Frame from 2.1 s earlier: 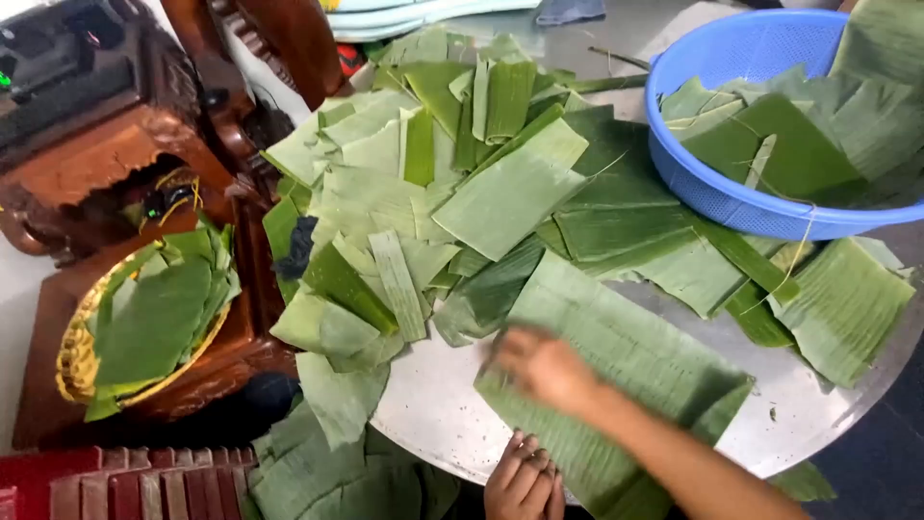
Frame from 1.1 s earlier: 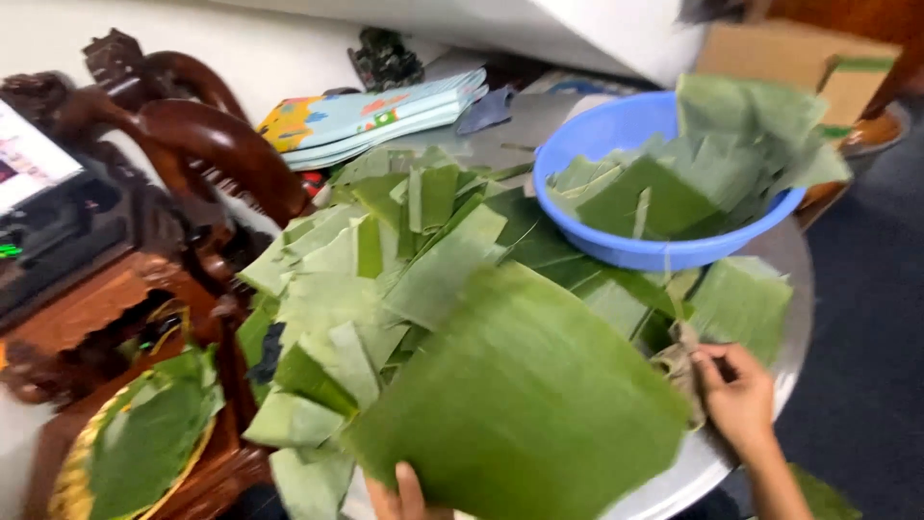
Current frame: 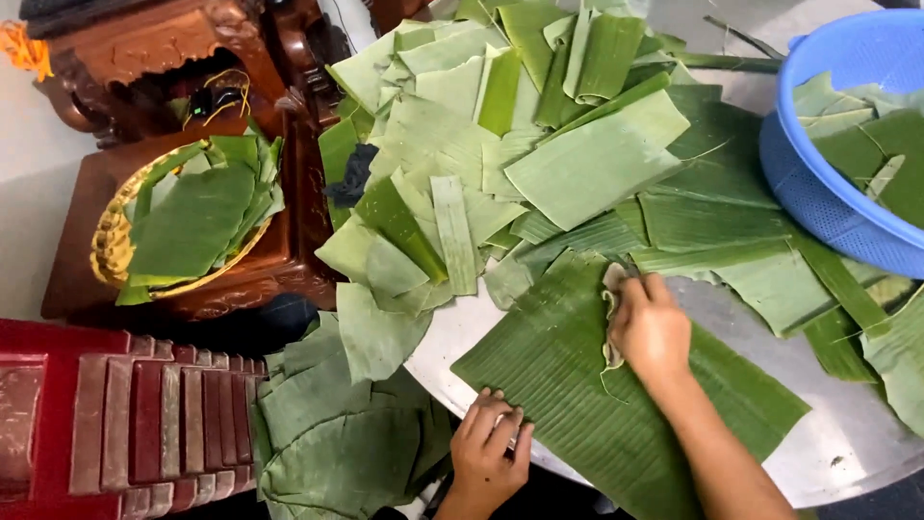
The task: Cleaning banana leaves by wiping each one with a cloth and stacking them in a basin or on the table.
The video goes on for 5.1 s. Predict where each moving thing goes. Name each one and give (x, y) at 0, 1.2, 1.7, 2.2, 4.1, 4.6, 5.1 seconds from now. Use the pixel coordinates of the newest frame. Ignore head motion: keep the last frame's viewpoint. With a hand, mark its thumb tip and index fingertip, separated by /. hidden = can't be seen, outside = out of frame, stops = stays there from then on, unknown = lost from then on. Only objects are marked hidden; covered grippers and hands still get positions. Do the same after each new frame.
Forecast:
beige wiping cloth: (615, 311) (579, 329) (676, 349) (771, 406) (817, 348) (861, 409) (861, 409)
large banana leaf piece: (621, 397) (634, 387) (621, 386) (608, 382) hidden hidden hidden
rectangular banana leaf piece: (881, 166) (881, 166) (881, 166) (881, 166) (881, 166) (881, 166) outside
left hand: (530, 424)/(525, 419) (534, 417)/(489, 351) (525, 411)/(531, 364) (556, 407)/(561, 359) unknown
right hand: (630, 298)/(610, 294) (584, 316)/(573, 329) (678, 340)/(668, 338) (759, 423)/(759, 398) (800, 331)/(798, 311) outside (844, 181)/(834, 188)

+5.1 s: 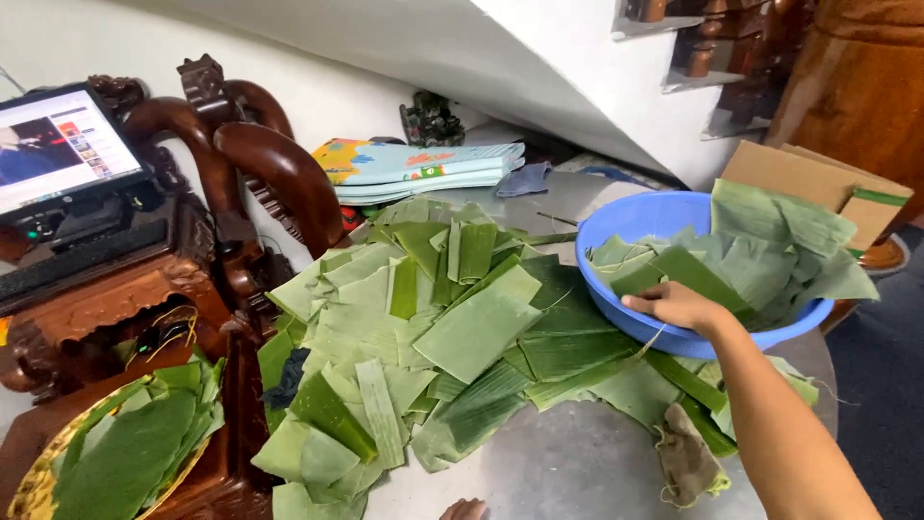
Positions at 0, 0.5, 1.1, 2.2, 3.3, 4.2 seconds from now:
beige wiping cloth: (686, 456) (686, 456) (686, 456) (704, 441) (616, 492) (548, 483)
rectangular banana leaf piece: (681, 277) (674, 258) (609, 385) (557, 507) (526, 508) (527, 511)
left hand: (497, 514)/(489, 500) (485, 508)/(482, 501) outside/(450, 498) (508, 518)/(487, 485) outside outside
right hand: (622, 297)/(632, 301) (719, 198)/(722, 208) (537, 480)/(529, 483) (717, 457)/(717, 437) (643, 511)/(623, 506) outside

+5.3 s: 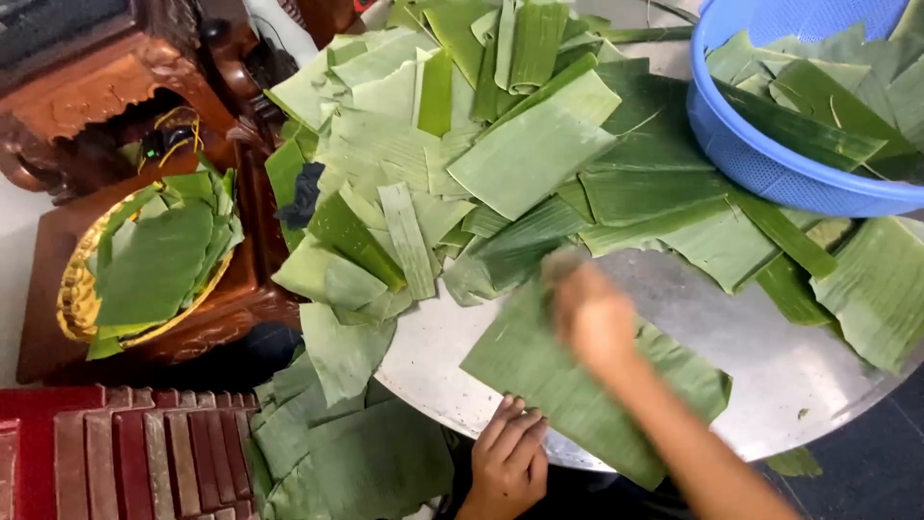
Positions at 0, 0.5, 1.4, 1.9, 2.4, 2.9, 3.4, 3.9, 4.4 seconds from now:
beige wiping cloth: (560, 270) (605, 258) (788, 309) (612, 385) (591, 346) (582, 308) (575, 469) (544, 335) (542, 263)
rectangular banana leaf piece: (592, 378) (581, 370) (582, 358) (560, 351) (565, 346) (566, 350) (581, 341) (595, 371) (591, 388)
left hand: (535, 437)/(547, 424) (571, 450)/(561, 423) (515, 351)/(474, 327) (572, 481)/(566, 471) (572, 475)/(566, 468) (555, 465)/(561, 454) (501, 399)/(516, 356) (545, 433)/(555, 417) (541, 430)/(551, 416)
right hand: (571, 297)/(565, 295) (636, 283)/(619, 262) (813, 328)/(812, 302) (637, 431)/(638, 446) (598, 352)/(587, 353) (598, 312)/(584, 331) (624, 478)/(571, 463) (571, 346)/(555, 350) (565, 266)/(543, 279)

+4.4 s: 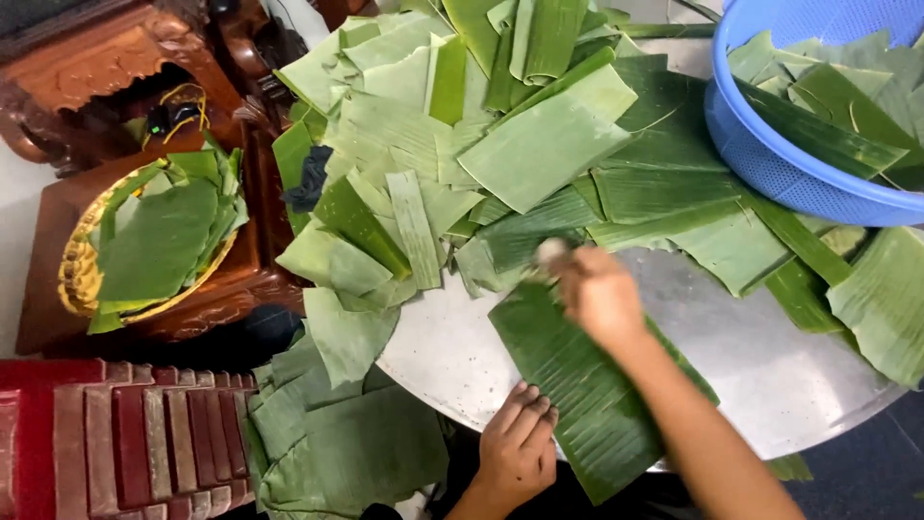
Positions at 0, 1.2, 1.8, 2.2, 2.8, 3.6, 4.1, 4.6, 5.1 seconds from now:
beige wiping cloth: (552, 259) (696, 284) (696, 284) (699, 278) (564, 393) (698, 351) (666, 302) (575, 359) (537, 356)
rectangular banana leaf piece: (595, 387) (281, 435) (347, 449) stops
small squarish banana leaf piece: (816, 133) hidden (591, 343) (589, 332) (585, 332) (582, 347) (582, 350) (595, 378) (606, 401)
left hand: (544, 427)/(555, 414) (210, 490)/(205, 506) (426, 400)/(436, 369) (510, 391)/(514, 381) (566, 476)/(570, 459) (556, 471)/(574, 452) (552, 460)/(571, 448) unknown

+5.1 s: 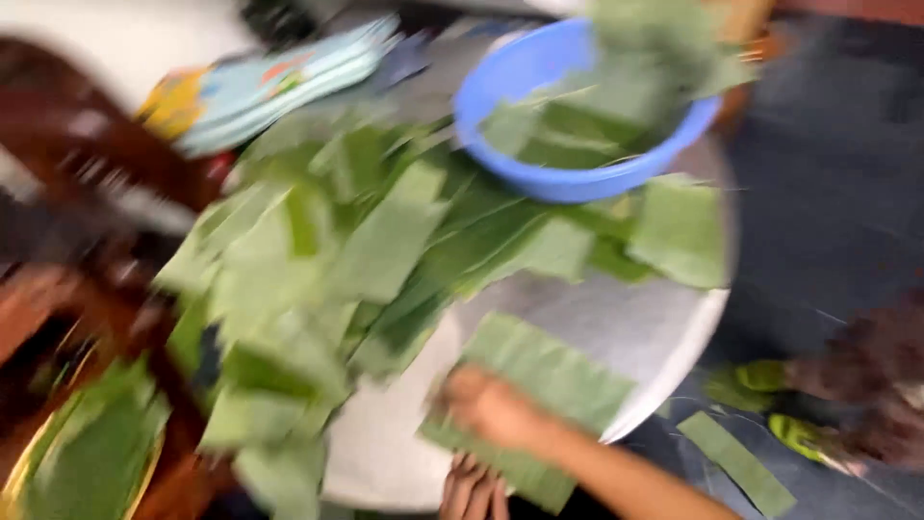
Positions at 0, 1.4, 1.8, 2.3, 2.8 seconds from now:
beige wiping cloth: (440, 396) (622, 265) (546, 346) (506, 327) (474, 335)
small squarish banana leaf piece: (531, 404) (468, 368) (464, 383) (457, 382) (446, 388)
left hand: (490, 476)/(492, 470) (406, 404)/(362, 393) (503, 491)/(502, 485) stops
right hand: (453, 406)/(447, 402) (617, 292)/(610, 270) (569, 363)/(563, 375) (514, 330)/(510, 325) (514, 353)/(501, 363)

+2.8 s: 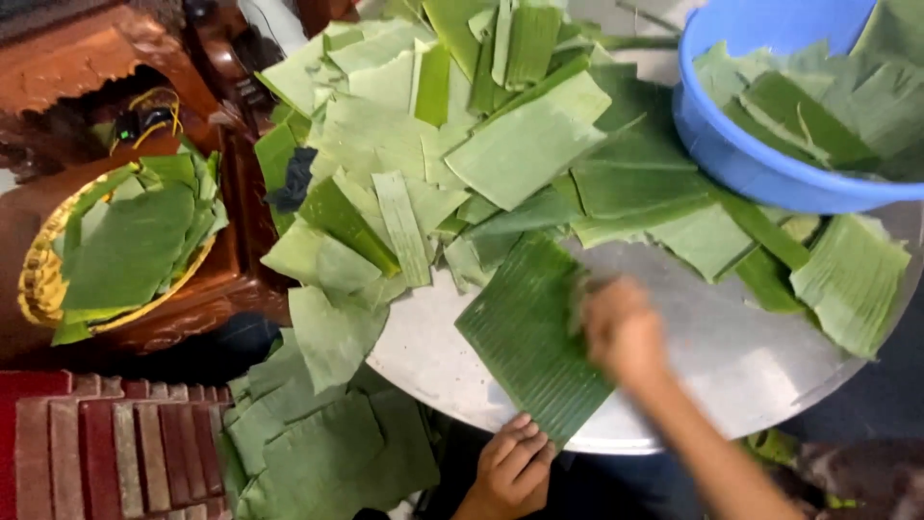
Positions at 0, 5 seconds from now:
small squarish banana leaf piece: (534, 335) (292, 438)
left hand: (552, 453)/(550, 451) (234, 477)/(187, 494)

